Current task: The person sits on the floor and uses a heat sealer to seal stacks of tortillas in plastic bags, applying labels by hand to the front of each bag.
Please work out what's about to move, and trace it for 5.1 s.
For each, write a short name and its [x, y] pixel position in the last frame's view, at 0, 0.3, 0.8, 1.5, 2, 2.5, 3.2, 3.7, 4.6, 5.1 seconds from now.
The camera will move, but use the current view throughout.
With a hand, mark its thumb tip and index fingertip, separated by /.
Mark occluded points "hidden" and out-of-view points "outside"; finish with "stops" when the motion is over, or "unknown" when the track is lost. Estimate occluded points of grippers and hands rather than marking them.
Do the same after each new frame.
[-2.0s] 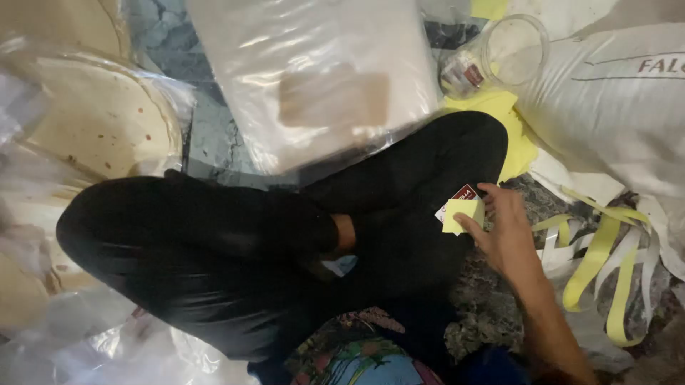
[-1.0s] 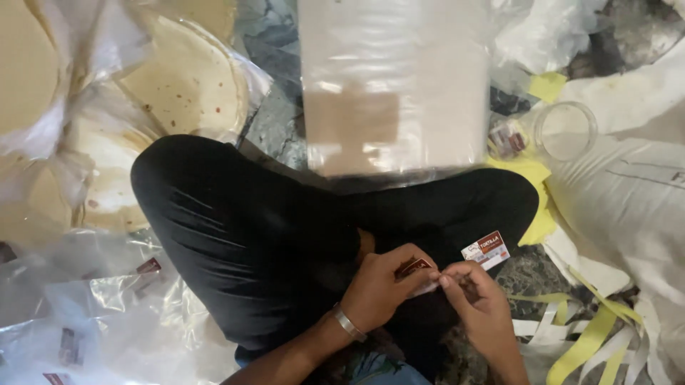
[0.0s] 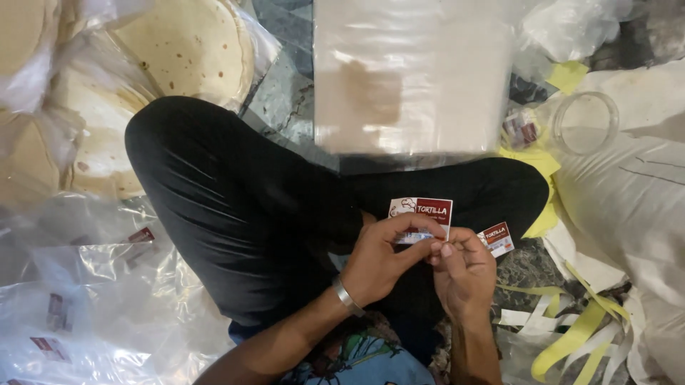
red and white tortilla label: [421, 219] [422, 220] [435, 209] [464, 224] [429, 181] [466, 133] outside outside outside outside
clear plastic bag: [409, 64] [409, 64] [409, 64] [409, 64] [409, 64] [409, 64] [409, 64] [409, 64] [403, 55] [422, 31]
left hand: [434, 244]/[437, 234] [439, 245]/[442, 234] [446, 246]/[447, 232] [462, 253]/[464, 249] [416, 217]/[419, 212] [464, 178]/[461, 165] outside outside outside outside
right hand: [445, 245]/[443, 235] [443, 240]/[443, 232] [456, 246]/[452, 239] [466, 261]/[469, 247] [617, 235]/[614, 239] [474, 168]/[467, 158] outside outside outside outside

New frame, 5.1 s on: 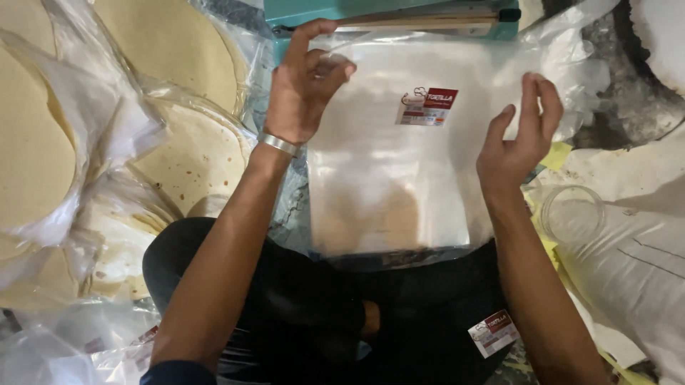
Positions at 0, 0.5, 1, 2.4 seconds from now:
red and white tortilla label: [425, 107] [395, 93] [400, 81] [393, 82]
left hand: [349, 68]/[330, 31] [322, 52]/[299, 24] [388, 138]/[380, 93] [381, 139]/[370, 91]
right hand: [509, 109]/[529, 73] [397, 158]/[421, 113] [405, 148]/[430, 104] [517, 34]/outside

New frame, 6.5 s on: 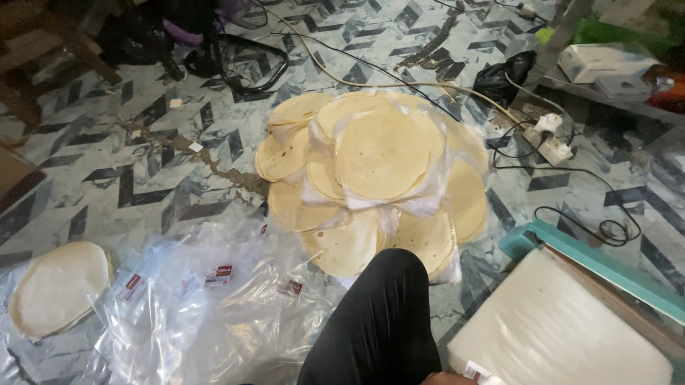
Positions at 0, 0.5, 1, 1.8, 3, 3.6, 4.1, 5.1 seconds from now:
red and white tortilla label: hidden hidden outside outside outside [598, 359] [597, 354] [591, 356]
clear plastic bag: [557, 332] [557, 332] [557, 332] [557, 332] [557, 332] [557, 332] [557, 332] [674, 337]

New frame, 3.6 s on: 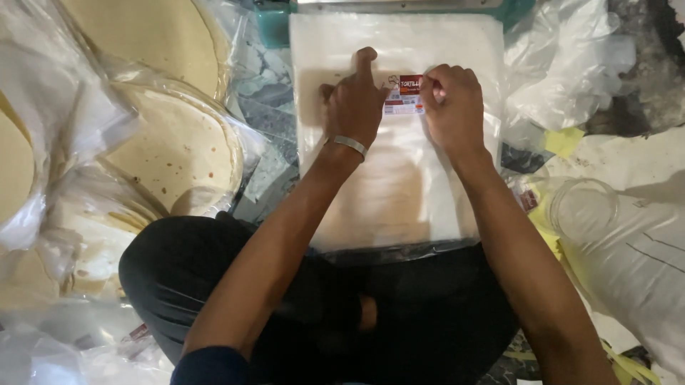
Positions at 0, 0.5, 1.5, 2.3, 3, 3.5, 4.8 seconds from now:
red and white tortilla label: [405, 95] [400, 94] [399, 95] [411, 110] [386, 80] [398, 64] [390, 63]
clear plastic bag: [396, 134] [396, 134] [394, 136] [405, 149] [386, 134] [395, 124] [386, 126]
teal heat sealer: [394, 6] [394, 6] [394, 6] [394, 6] [394, 6] [394, 6] outside
left hand: [388, 91]/[370, 57] [383, 112]/[383, 74] [346, 61]/[343, 28] [350, 63]/[346, 66] [314, 47]/[273, 13] [369, 103]/[355, 52] [407, 219]/[410, 174]
right hand: [425, 82]/[427, 85] [414, 106]/[420, 68] [462, 84]/[481, 63] [557, 91]/[561, 97] [413, 110]/[440, 60] [408, 106]/[434, 59] [509, 29]/outside

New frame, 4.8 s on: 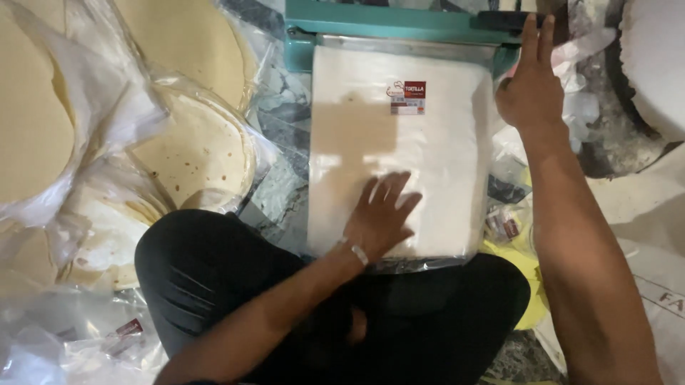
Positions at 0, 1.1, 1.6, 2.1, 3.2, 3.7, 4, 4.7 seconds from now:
red and white tortilla label: [407, 97] [84, 255] hidden hidden hidden hidden hidden hidden
clear plastic bag: [399, 150] [35, 318] outside outside outside hidden hidden hidden
teal heat sealer: [407, 27] [306, 82] stops
clear plastic jar: [516, 222] [516, 222] [516, 222] [516, 222] [538, 265] outside outside outside
bunch of tortilla labels: [504, 224] [504, 224] [504, 224] [504, 224] [504, 247] [590, 313] [591, 319] [593, 324]
left hand: [410, 236]/[416, 195] outside unknown
right hand: [512, 81]/[538, 14] [379, 224]/[407, 185] [515, 231]/[524, 228] [521, 241]/[528, 237] [506, 261]/[505, 250] [603, 332]/[581, 288] [538, 311]/[557, 289] [584, 314]/[574, 279]

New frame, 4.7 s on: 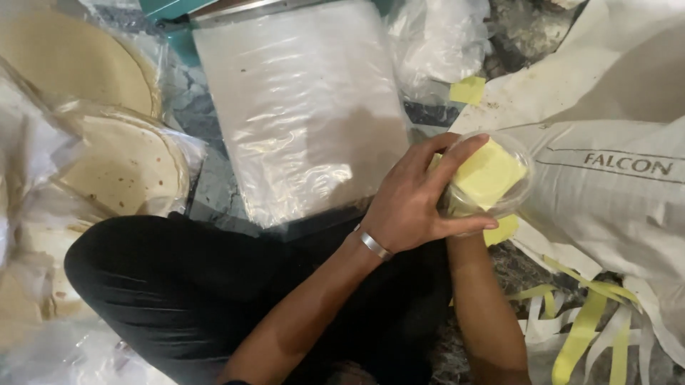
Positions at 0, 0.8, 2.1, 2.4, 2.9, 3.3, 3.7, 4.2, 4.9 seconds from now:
clear plastic jar: [488, 174] [491, 177] [435, 130] stops
bunch of tortilla labels: [487, 173] [470, 177] [426, 263] [418, 282] [411, 288] stops
red and white tortilla label: hidden hidden hidden [422, 278] [435, 288] [412, 308] [366, 278] stops
left hand: [493, 227]/[483, 134] [449, 208]/[491, 132] [408, 270]/[401, 242] [408, 283]/[405, 252] [412, 307]/[405, 271] [390, 327]/[402, 303] [386, 309]/[387, 297] stops
right hand: [489, 173]/[474, 148] [459, 156]/[452, 152] [414, 288]/[452, 247] [433, 287]/[446, 271] [454, 305]/[459, 298] [444, 311]/[443, 304] [408, 303]/[403, 296] [397, 304]/[394, 296] [404, 303]/[401, 294]

